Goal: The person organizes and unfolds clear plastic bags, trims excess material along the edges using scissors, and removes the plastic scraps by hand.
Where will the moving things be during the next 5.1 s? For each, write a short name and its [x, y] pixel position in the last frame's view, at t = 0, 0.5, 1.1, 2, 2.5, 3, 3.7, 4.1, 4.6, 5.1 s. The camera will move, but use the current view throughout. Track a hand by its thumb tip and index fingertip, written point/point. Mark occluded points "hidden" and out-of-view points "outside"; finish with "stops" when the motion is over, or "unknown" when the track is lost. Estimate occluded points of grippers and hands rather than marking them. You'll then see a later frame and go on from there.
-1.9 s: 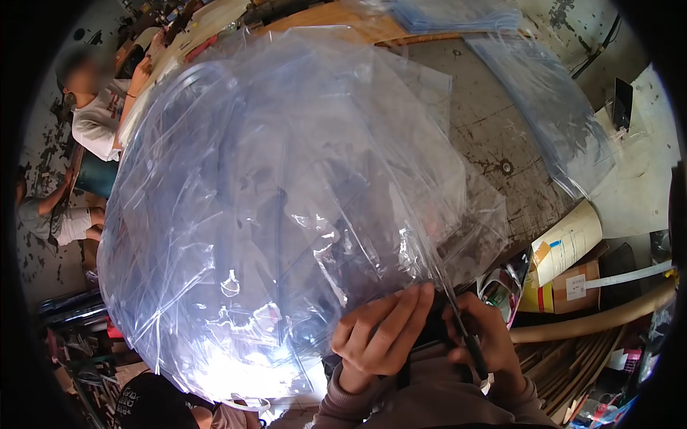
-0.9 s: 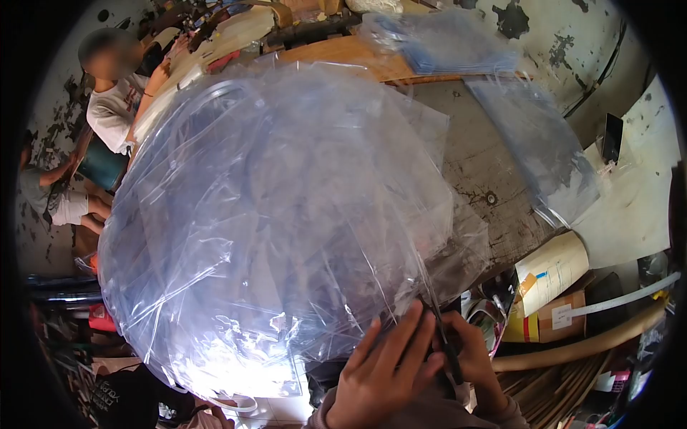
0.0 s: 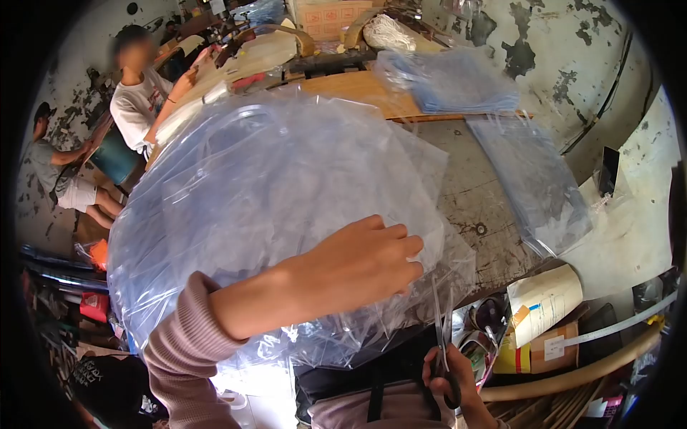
clear plastic bag with handles: [304, 231] [315, 208] [314, 219] [318, 220] [321, 216] [326, 215] [325, 217] [332, 215] [341, 212] [338, 210]
left hand: [393, 294]/[400, 275] [413, 293]/[413, 282] [415, 280]/[406, 279] [415, 283]/[404, 281] stops
right hand: [429, 384]/[430, 358] [441, 387]/[441, 361] [431, 395]/[438, 364] [438, 393]/[445, 364] [441, 391]/[446, 364] [442, 394]/[446, 363] [441, 393]/[447, 364] [445, 395]/[446, 366] [441, 395]/[443, 367] [437, 396]/[437, 370]

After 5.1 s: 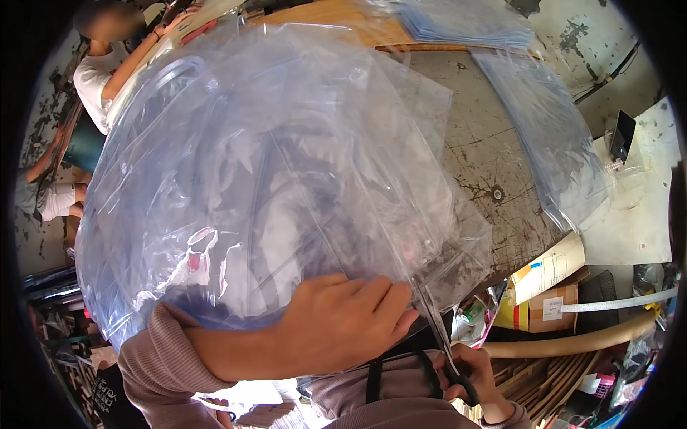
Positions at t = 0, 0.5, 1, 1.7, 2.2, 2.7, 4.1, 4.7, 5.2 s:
large black-handled scissors: [441, 339] [438, 327] [435, 326] [435, 324] [432, 321] [431, 316] stops
clear plastic bag with handles: [290, 193] [286, 194] [273, 205] [278, 201] stops
left hand: [402, 314]/[382, 313] [400, 309]/[377, 311] [397, 311]/[379, 313] [399, 318]/[395, 307] [387, 328]/[406, 311] [388, 329]/[406, 309] [386, 327]/[406, 307] stops
right hand: [438, 398]/[438, 364] [427, 392]/[432, 350] [422, 386]/[428, 345] [431, 385]/[427, 345] [428, 387]/[425, 347] [427, 386]/[428, 341] [430, 385]/[434, 334] [424, 386]/[421, 336] [424, 381]/[430, 333]

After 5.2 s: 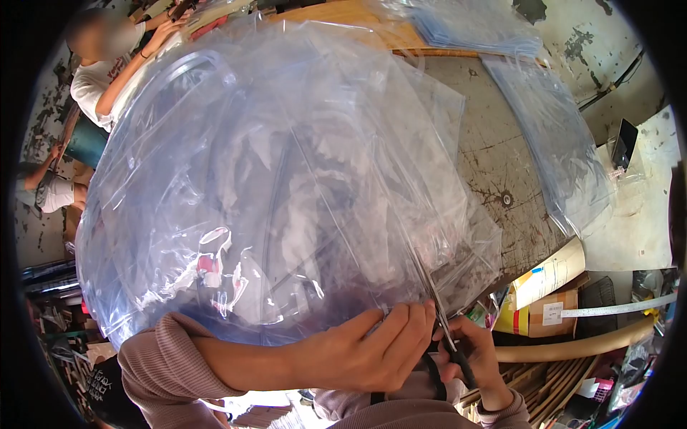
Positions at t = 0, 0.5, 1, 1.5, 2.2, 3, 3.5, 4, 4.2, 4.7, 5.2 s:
large black-handled scissors: [441, 316] [519, 216] [502, 208] stops
clear plastic bag with handles: [295, 196] [302, 189] [290, 182] [286, 184] [280, 191] [259, 228] [261, 224] [270, 223] [273, 222] [276, 226] [270, 249]
thin clear plastic scrap: hidden hidden hidden hidden hidden hidden [393, 327] [422, 306] [472, 186] [637, 180] hidden
left hand: [404, 325]/[419, 306] [400, 315]/[422, 305] [405, 333]/[410, 335] [411, 315]/[406, 325] [395, 330]/[381, 336] [380, 346]/[373, 343] [380, 345]/[372, 345] [388, 353]/[376, 365] [381, 364]/[368, 376] [375, 371]/[366, 372] [369, 369]/[357, 381]
right hand: [434, 383]/[438, 335] [513, 263]/[542, 225] [445, 324]/[433, 309] [440, 325]/[432, 313] [427, 316]/[424, 309] [408, 365]/[404, 353] [400, 352]/[397, 342] [434, 319]/[437, 319] [482, 198]/[484, 191] [630, 185]/[622, 194] [420, 361]/[426, 342]

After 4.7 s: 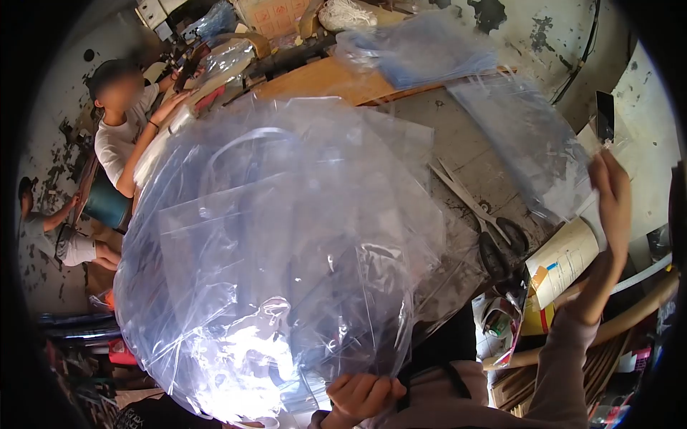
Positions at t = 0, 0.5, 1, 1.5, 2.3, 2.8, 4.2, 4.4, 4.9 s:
clear plastic bag with handles: [295, 263] [286, 273] [294, 268] [421, 236] [423, 251] [425, 249] [512, 245] [550, 155] [537, 153]
left hand: [392, 373]/[383, 374] [383, 368]/[376, 382] [395, 368]/[388, 382] [417, 376]/[390, 365] [363, 374]/[378, 354] [391, 369]/[402, 352] [392, 384]/[385, 369] [413, 388]/[417, 379] [211, 353]/[179, 331]
right hand: [596, 156]/[593, 167] [430, 360]/[432, 342] [412, 363]/[412, 347] [529, 278]/[523, 271] [526, 281]/[530, 260] [524, 281]/[528, 261] [581, 233]/[586, 210] [611, 140]/[606, 125] [578, 127]/[582, 115]

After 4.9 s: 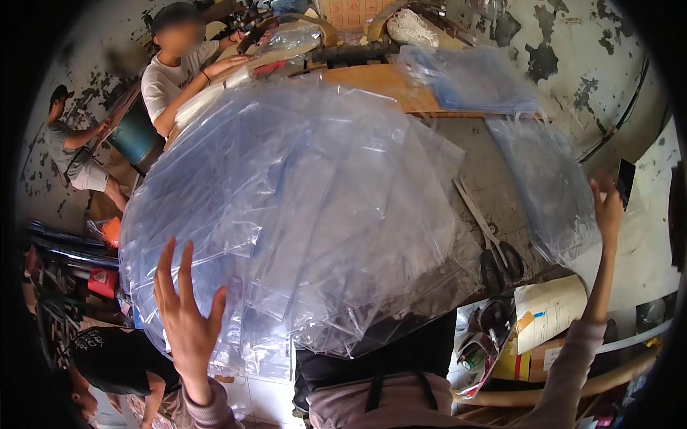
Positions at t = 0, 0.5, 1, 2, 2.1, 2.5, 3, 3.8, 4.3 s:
clear plastic bag with handles: [220, 193] [237, 192] [336, 228] [333, 251] [339, 247] [373, 217] [384, 208] [397, 209] [401, 215]
left hand: [212, 287]/[192, 254] [281, 309]/[261, 276] [319, 346]/[338, 331] [224, 334]/[267, 248] [219, 333]/[271, 247] [442, 336]/[397, 255] [449, 318]/[400, 255] [403, 315]/[408, 304] [406, 319]/[408, 313]
right hand: [593, 183]/[599, 174] [532, 249]/[534, 231] [467, 274]/[485, 240] [411, 331]/[432, 291] [366, 374]/[376, 313] [441, 318]/[401, 299] [442, 299]/[419, 295] [438, 308]/[447, 290] [448, 317]/[441, 311]

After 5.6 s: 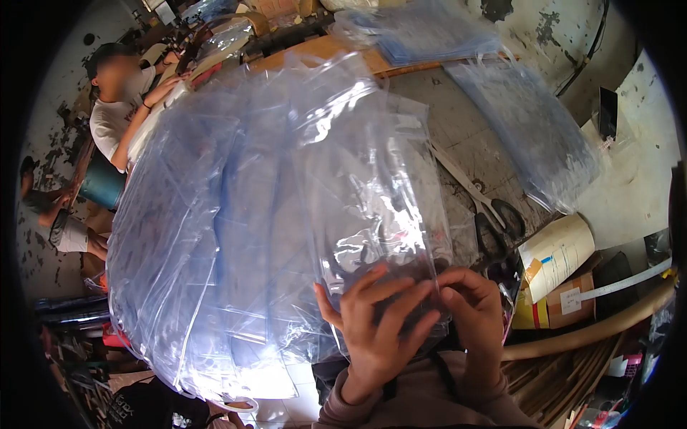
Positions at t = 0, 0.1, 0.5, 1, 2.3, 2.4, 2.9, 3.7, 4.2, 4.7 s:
clear plastic bag with handles: [365, 193] [339, 205] [240, 240] [291, 254] [284, 207] [276, 208] [257, 206] [369, 175] [528, 125] [535, 126]
left hand: [430, 309]/[414, 295] [424, 329]/[376, 290] [272, 409]/[196, 344] [218, 405]/[147, 412] [367, 306]/[352, 275] [362, 309]/[352, 280] [355, 309]/[348, 294] [388, 364]/[371, 332] [172, 337]/[126, 330] [300, 333]/[248, 299]
right hand: [440, 295]/[428, 286] [413, 316]/[407, 298] outside/[289, 416] [420, 307]/[427, 274] [379, 334]/[361, 307] [376, 337]/[361, 309] [379, 309]/[358, 284] [530, 242]/[525, 220] [605, 152]/[609, 147] [542, 197]/[537, 178]

